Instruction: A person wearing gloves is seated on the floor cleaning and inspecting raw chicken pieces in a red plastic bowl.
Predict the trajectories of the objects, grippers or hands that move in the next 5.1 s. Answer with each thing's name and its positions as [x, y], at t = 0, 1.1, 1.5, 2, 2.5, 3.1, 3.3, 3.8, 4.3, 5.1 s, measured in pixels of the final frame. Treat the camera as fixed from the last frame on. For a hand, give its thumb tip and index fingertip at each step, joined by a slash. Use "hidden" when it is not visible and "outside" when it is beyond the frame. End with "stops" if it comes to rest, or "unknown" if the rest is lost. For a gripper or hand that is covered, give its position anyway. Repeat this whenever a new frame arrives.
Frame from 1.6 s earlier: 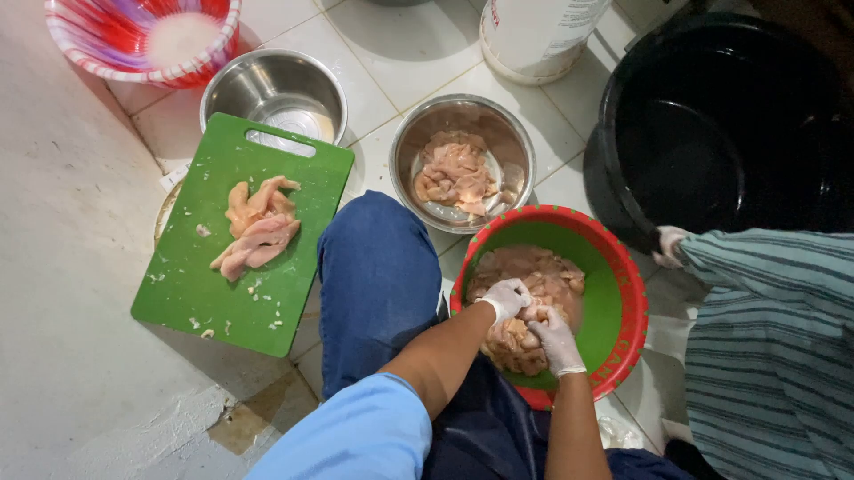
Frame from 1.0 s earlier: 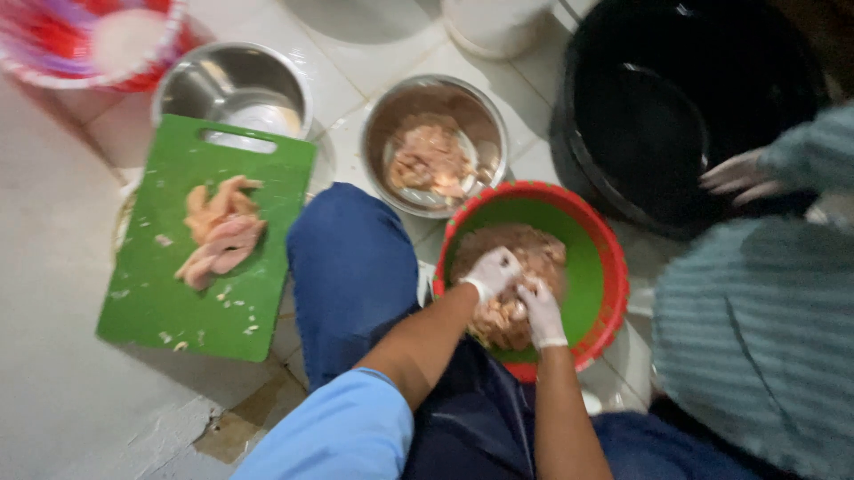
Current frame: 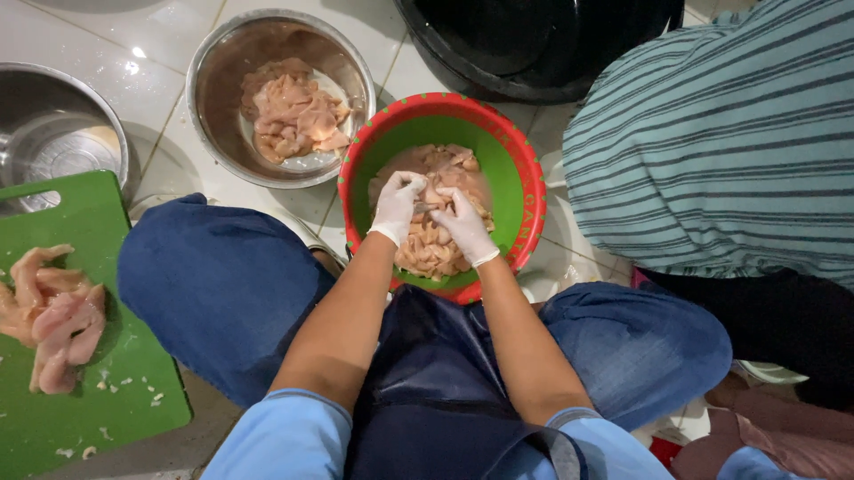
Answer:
pink raw chicken piece: [431, 196] [452, 206] [355, 141] [324, 136] [324, 136] [324, 136] [324, 136] [324, 136] [324, 136] hidden
flat yellowish chicken slice: hidden hidden hidden hidden hidden [433, 190] [440, 194] [454, 196] [430, 187] hidden
left hand: [421, 181]/[418, 180] [443, 210]/[439, 201] [365, 150]/[348, 141] [387, 181]/[379, 168] [405, 196]/[405, 194] [426, 188]/[423, 185] [428, 191]/[423, 185] [436, 198]/[430, 191] [431, 187]/[425, 173] [400, 188]/[400, 180]
right hand: [431, 212]/[438, 188] [460, 194]/[465, 181] [489, 215]/[493, 196] [461, 222]/[461, 197] [432, 217]/[433, 210] [442, 204]/[442, 184] [445, 207]/[446, 191] [457, 199]/[456, 190] [450, 203]/[452, 196] [434, 242]/[432, 238]

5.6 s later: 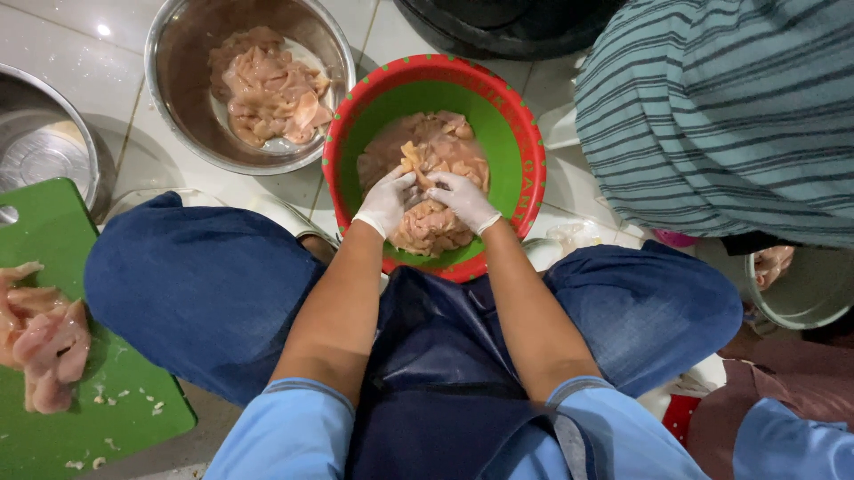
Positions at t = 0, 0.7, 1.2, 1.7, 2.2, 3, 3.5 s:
small yellowish chicken piece: [412, 160] [374, 149] hidden hidden hidden hidden hidden
small raw chicken slice: hidden hidden hidden hidden hidden [442, 157] [407, 159]
left hand: [418, 174]/[418, 164] [383, 158]/[383, 149] [404, 188]/[395, 178] [437, 184]/[432, 173] [404, 159]/[403, 161] [397, 144]/[394, 134] [415, 162]/[409, 159]
right hand: [424, 193]/[420, 179] [408, 239]/[405, 233] [443, 201]/[443, 183] [431, 191]/[436, 182] [443, 171]/[446, 151] [446, 162]/[449, 155] [428, 174]/[429, 169]

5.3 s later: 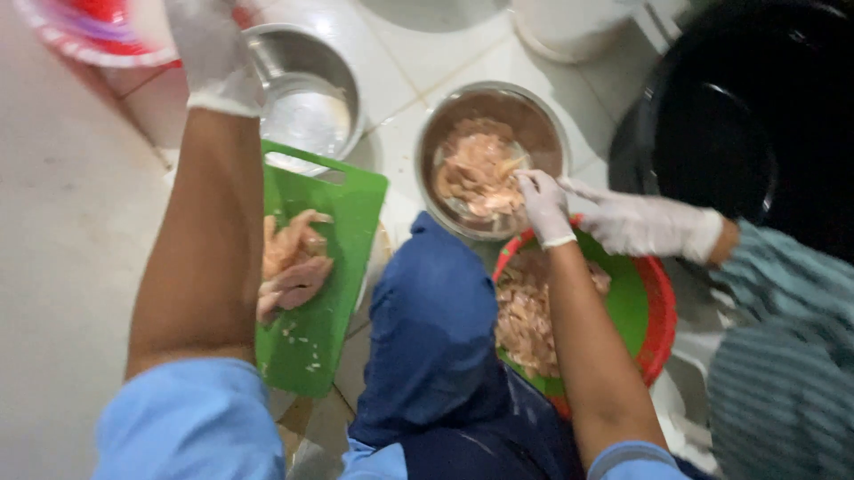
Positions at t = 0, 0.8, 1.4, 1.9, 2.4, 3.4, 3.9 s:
empty steel bowl: [296, 99] [289, 93] outside [640, 163] [744, 218] hidden hidden
left hand: outside [256, 140]/[248, 150] [394, 10]/[387, 4] [595, 87]/[604, 88] [697, 125]/[695, 130] [571, 309]/[569, 321] [581, 312]/[582, 305]
right hand: [520, 177]/[520, 181] [526, 242]/[517, 236] [554, 287]/[544, 279] [583, 328]/[576, 317] [523, 302]/[533, 279] [599, 331]/[599, 320] [595, 333]/[608, 315]

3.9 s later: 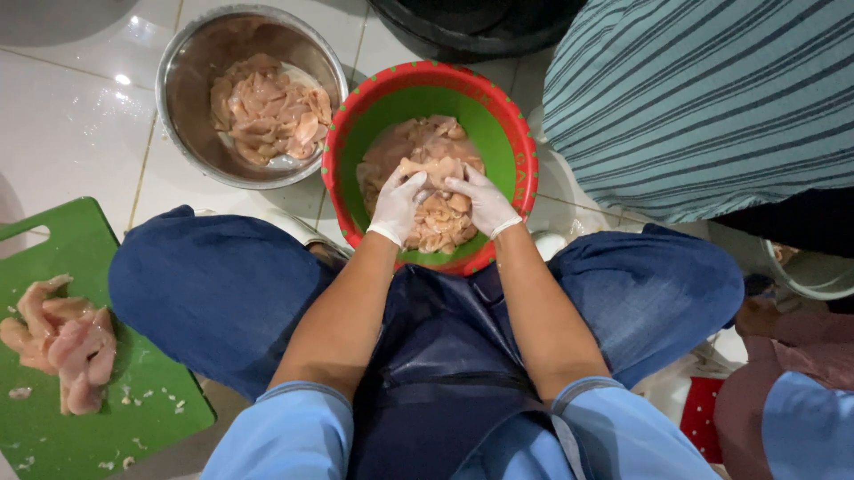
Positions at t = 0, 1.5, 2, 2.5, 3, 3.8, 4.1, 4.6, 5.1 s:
peach raw chicken strip: hidden [442, 161] [413, 153] [396, 150] [297, 104] hidden hidden hidden hidden
small raw chicken chunk: hidden hidden hidden hidden hidden hidden hidden [436, 180] [402, 166]
left hand: [424, 174]/[420, 167] [425, 161]/[420, 152] [417, 158]/[412, 160] [393, 143]/[388, 146] [331, 117]/[313, 117] [363, 165]/[351, 166] [398, 171]/[398, 166] [434, 196]/[429, 186] [415, 174]/[405, 172]
right hand: [440, 182]/[444, 158] [440, 170]/[443, 159] [437, 179]/[437, 177] [442, 177]/[440, 173] [417, 161]/[416, 157] [443, 197]/[433, 193] [427, 186]/[433, 169] [446, 183]/[451, 170] [455, 186]/[461, 173]

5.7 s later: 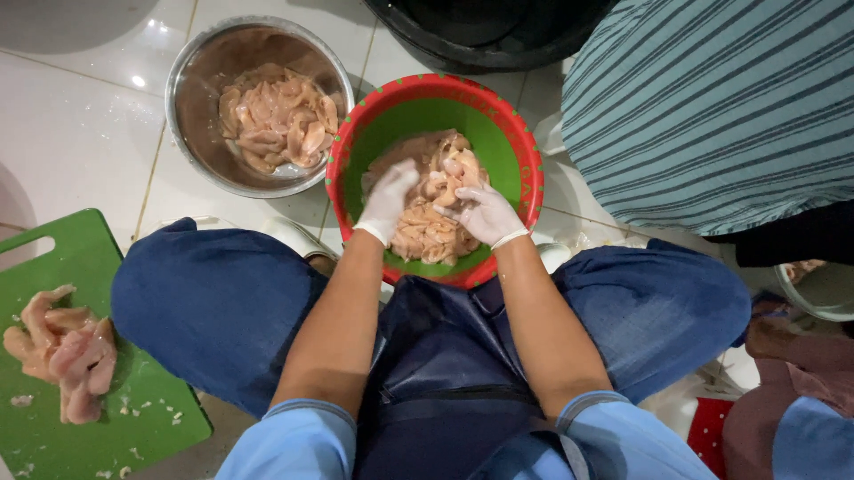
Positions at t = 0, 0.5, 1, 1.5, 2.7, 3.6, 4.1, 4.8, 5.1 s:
long pink chicken strip: [460, 171] [465, 175] [442, 193] [343, 144] [342, 140] [339, 135] [339, 141] [305, 130] [300, 142]
left hand: [414, 174]/[409, 159] [427, 203]/[422, 197] [449, 223]/[447, 211] [363, 160]/[343, 150] [417, 187]/[413, 190] [397, 195]/[402, 189] [401, 195]/[402, 191] [415, 196]/[414, 196] [404, 206]/[405, 203]
right hand: [454, 193]/[456, 172] [459, 188]/[465, 171] [451, 189]/[453, 181] [466, 187]/[469, 171] [470, 163]/[468, 159] [321, 121]/[333, 117] [332, 131]/[333, 119] [318, 105]/[315, 90] [430, 141]/[432, 133]

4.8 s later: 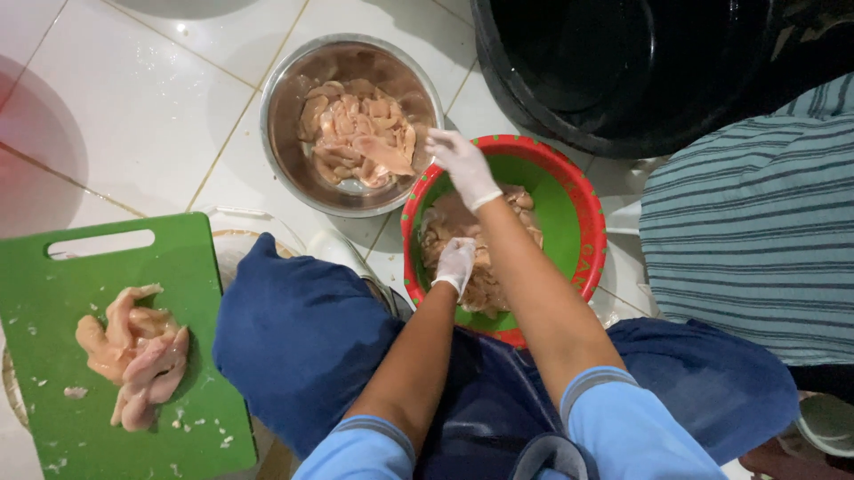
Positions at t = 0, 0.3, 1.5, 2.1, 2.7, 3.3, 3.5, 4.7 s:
ragged raw chicken piece: hidden hidden hidden hidden [553, 255] [519, 247] [477, 195] hidden
left hand: [477, 242]/[474, 241] [465, 250]/[465, 246] [498, 243]/[501, 236] [502, 268]/[499, 237] [497, 260]/[498, 241] [517, 249]/[518, 249] [477, 208]/[477, 196] [480, 274]/[481, 266]
right hand: [431, 146]/[430, 130] [504, 192]/[507, 184] [507, 280]/[500, 262] [524, 259]/[524, 245] [541, 259]/[541, 261] [532, 251]/[526, 249] [478, 281]/[473, 272] [508, 267]/[496, 259]

